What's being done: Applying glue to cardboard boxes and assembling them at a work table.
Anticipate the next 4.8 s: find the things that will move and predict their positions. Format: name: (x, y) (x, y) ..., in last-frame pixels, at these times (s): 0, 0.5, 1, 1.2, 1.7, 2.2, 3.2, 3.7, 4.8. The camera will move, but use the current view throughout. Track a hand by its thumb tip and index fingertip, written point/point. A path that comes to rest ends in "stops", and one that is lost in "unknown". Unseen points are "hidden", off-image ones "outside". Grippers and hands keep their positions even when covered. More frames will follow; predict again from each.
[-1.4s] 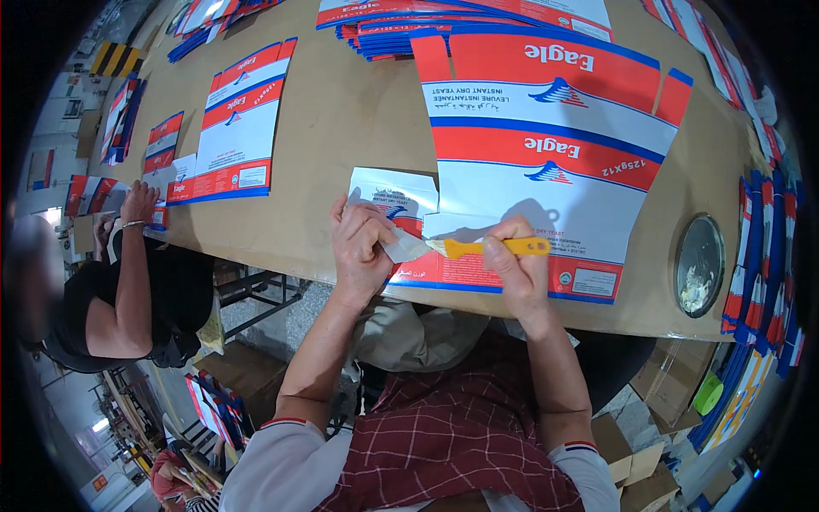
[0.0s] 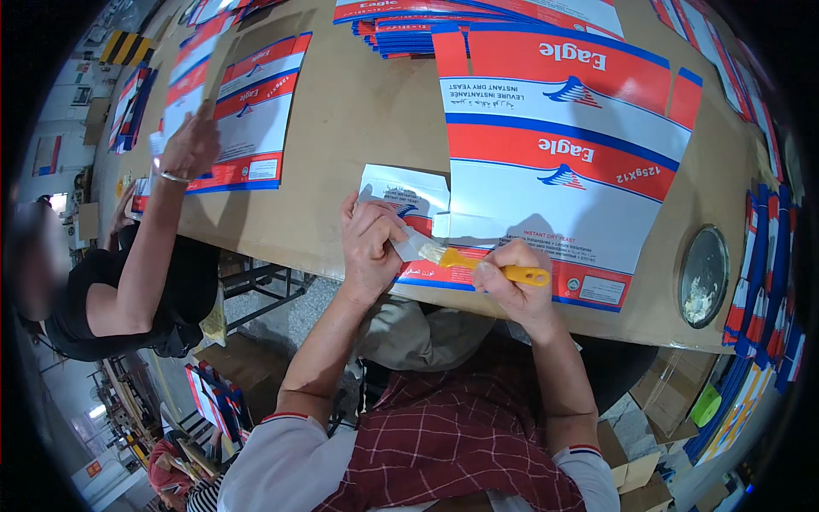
yellow-handled glue brush: (484, 265) (506, 250) (497, 244) (506, 239) (512, 233) (503, 229) (553, 215) (556, 218) (541, 236)
left hand: (401, 233)/(394, 241) (400, 232)/(394, 240) (399, 233)/(395, 240) (400, 233)/(394, 240) (396, 233)/(393, 239) (400, 227)/(393, 235) (419, 33)/(413, 4) (481, 48)/(472, 15) (417, 264)/(420, 234)
right hand: (478, 266)/(495, 271) (502, 248)/(511, 257) (501, 235)/(503, 249) (518, 225)/(517, 243) (533, 214)/(524, 231) (515, 211)/(507, 228) (597, 199)/(576, 203) (604, 208)/(577, 203) (599, 209)/(560, 213)

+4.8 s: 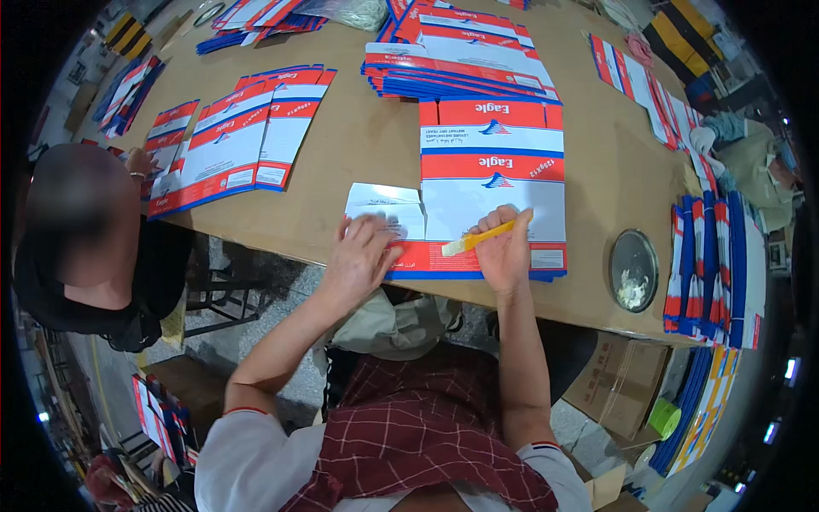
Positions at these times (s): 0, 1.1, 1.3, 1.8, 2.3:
yellow-handled glue brush: (486, 234) (451, 267) (532, 274) (659, 323) (650, 298)
flat red, white and blue Eagle carton: (489, 184) (492, 190) (508, 196) (482, 186) (480, 182)
left hand: (387, 255)/(393, 229) (373, 261)/(384, 255) (382, 262)/(389, 255) (354, 247)/(369, 243) (353, 246)/(367, 242)
right hand: (531, 212)/(501, 214) (458, 270)/(459, 268) (544, 281)/(543, 283) (667, 317)/(659, 324) (651, 289)/(644, 302)

